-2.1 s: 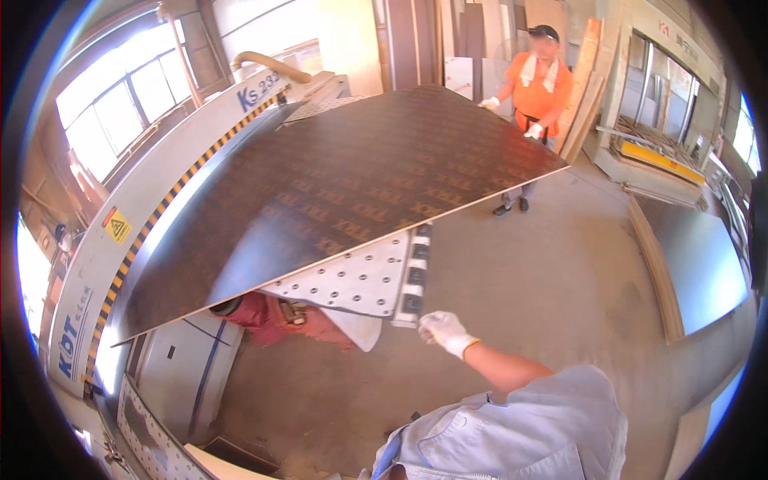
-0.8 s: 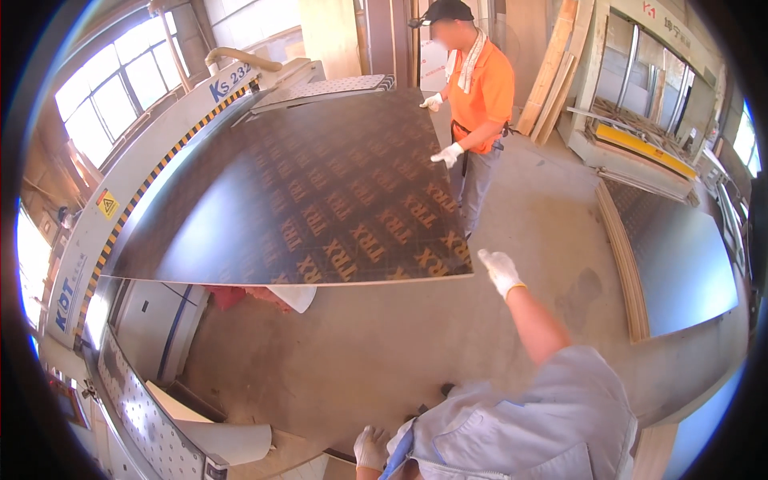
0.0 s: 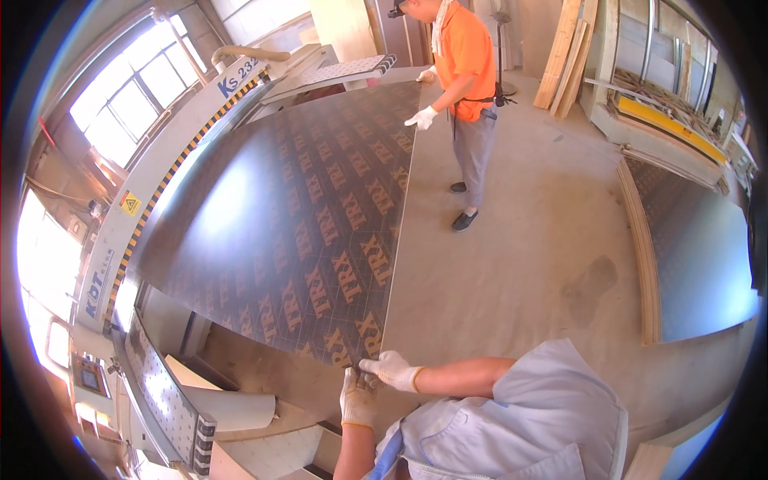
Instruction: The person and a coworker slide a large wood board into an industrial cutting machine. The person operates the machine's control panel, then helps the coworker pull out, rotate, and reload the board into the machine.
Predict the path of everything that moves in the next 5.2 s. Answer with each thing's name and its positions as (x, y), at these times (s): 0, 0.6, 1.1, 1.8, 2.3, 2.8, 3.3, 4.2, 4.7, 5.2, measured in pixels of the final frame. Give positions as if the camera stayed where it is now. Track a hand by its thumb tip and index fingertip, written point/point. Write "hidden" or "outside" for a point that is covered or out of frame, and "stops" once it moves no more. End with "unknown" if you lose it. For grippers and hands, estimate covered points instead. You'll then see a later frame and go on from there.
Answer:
large dark TRX-printed plywood board: (276, 210) (252, 239) (225, 266) (279, 136) (295, 133) (271, 217) (266, 226) (251, 272) (243, 258) (254, 263)
left hand: (345, 371)/(358, 367) (342, 403)/(348, 400) (342, 454)/(349, 453) (371, 333)/(377, 322) (402, 330)/(402, 322) (467, 347)/(472, 349) (444, 297)/(454, 302) outside outside outside
right hand: (358, 363)/(364, 372) (390, 250)/(387, 267) (370, 278)/(376, 280) (424, 155)/(429, 169) (429, 127)/(435, 146) (469, 135)/(469, 148) (443, 119)/(450, 138) (425, 153)/(439, 170) (441, 153)/(445, 166) (451, 159)/(456, 172)

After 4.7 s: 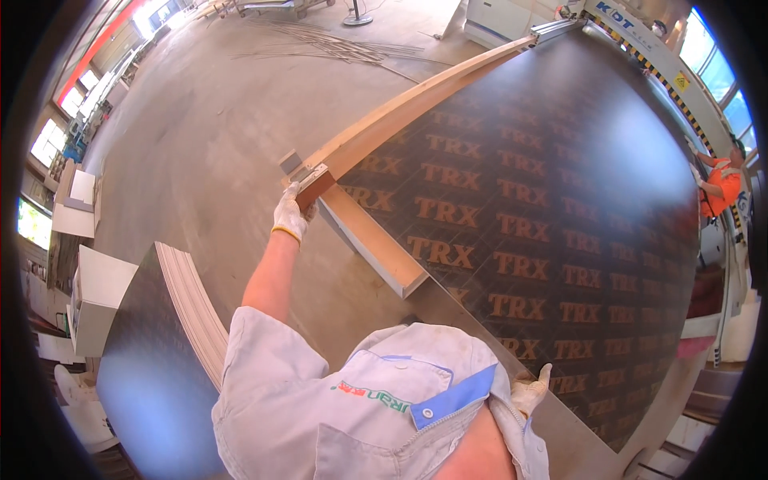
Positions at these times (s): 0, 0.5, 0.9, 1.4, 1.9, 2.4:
large dark TRX-printed plywood board: (564, 174) (558, 181) (602, 223) (652, 279) (634, 222) (605, 212)
left hand: (294, 181)/(298, 186) (293, 182)/(297, 185) (424, 277)/(426, 286) (395, 239)/(400, 239) (407, 255)/(409, 253) (417, 265)/(413, 266)
right hand: (551, 364)/(541, 362) (541, 368)/(531, 366) (515, 359)/(499, 367) (607, 418)/(607, 424) (618, 421)/(612, 432) (624, 418)/(613, 433)

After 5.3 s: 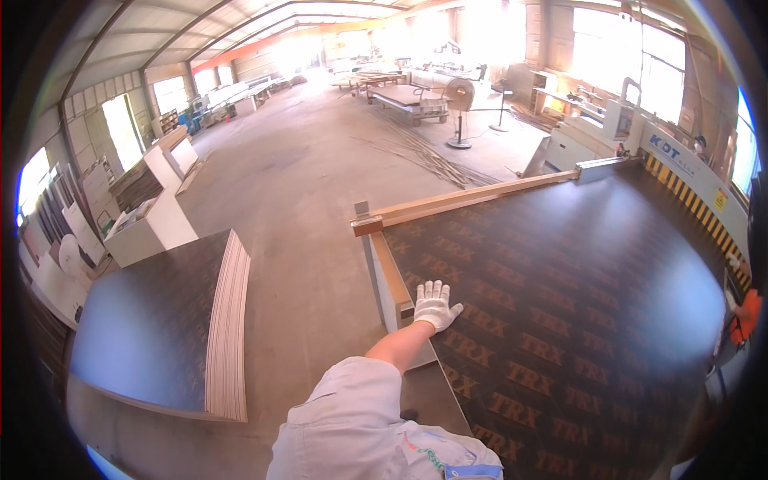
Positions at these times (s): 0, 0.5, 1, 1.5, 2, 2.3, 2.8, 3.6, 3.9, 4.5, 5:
left hand: (460, 305)/(444, 284) (460, 305)/(445, 284) (458, 309)/(443, 294) (452, 300)/(442, 275) (452, 261)/(443, 242) (451, 300)/(450, 273) (448, 274)/(444, 255) (438, 281)/(437, 263) (442, 279)/(440, 261) (468, 325)/(472, 296) (436, 366)/(459, 338)

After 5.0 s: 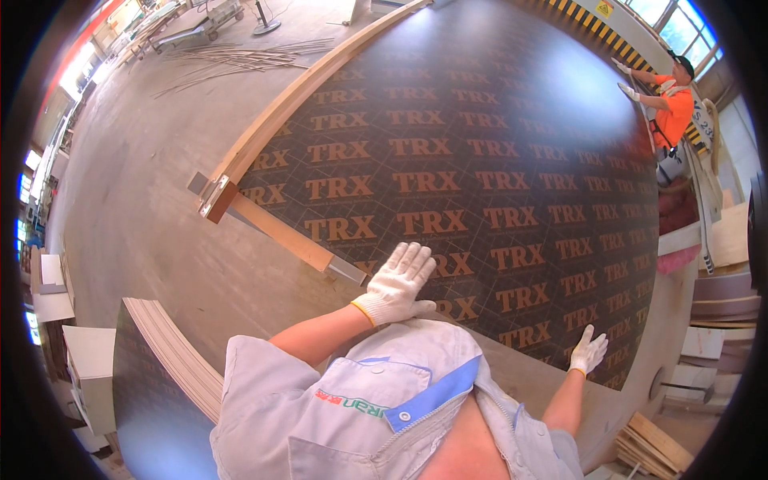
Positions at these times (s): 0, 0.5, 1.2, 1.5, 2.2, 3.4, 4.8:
large dark TRX-printed plywood board: (502, 144) (502, 144) (566, 133) (573, 122) (587, 116) (568, 61) (563, 21)
left hand: (430, 306)/(430, 259) (398, 292)/(394, 254) (373, 234)/(381, 236) (384, 220)/(392, 222) (413, 147)/(418, 150) (481, 68)/(482, 76) (481, 1)/(477, 0)
right hand: (590, 327)/(606, 335) (579, 342)/(593, 348) (576, 366)/(563, 366) (572, 368)/(559, 365) (572, 349)/(560, 349) (547, 165)/(539, 174) (524, 45)/(513, 48)

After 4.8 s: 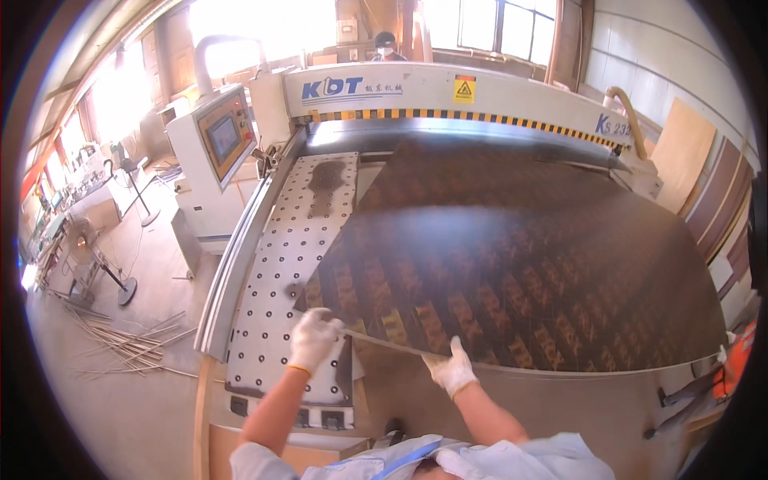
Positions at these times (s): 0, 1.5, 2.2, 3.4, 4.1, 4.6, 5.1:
large dark TRX-printed plywood board: (516, 240) (657, 310) (688, 350) (689, 332) (698, 326) (688, 334) (683, 366)
left hand: (338, 323)/(327, 312) (574, 470)/(567, 468) unknown

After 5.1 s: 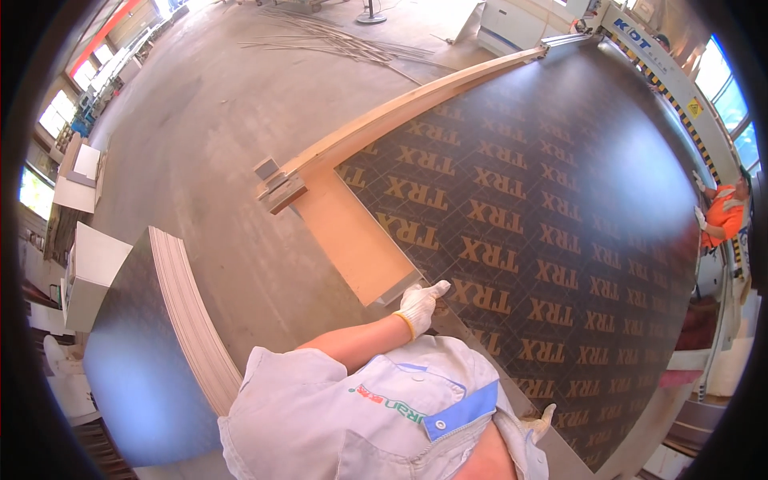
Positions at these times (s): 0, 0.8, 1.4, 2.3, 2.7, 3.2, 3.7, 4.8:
large dark TRX-printed plywood board: (570, 204) (567, 192) (569, 194) (612, 217) (613, 203) (610, 202) (629, 222) (648, 227)
left hand: (444, 279)/(434, 288) (439, 283)/(436, 291) (439, 282)/(438, 288) (438, 265)/(447, 266) (464, 273)/(472, 272) (460, 269)/(466, 270) (451, 272)/(460, 269) (449, 266)/(456, 260)

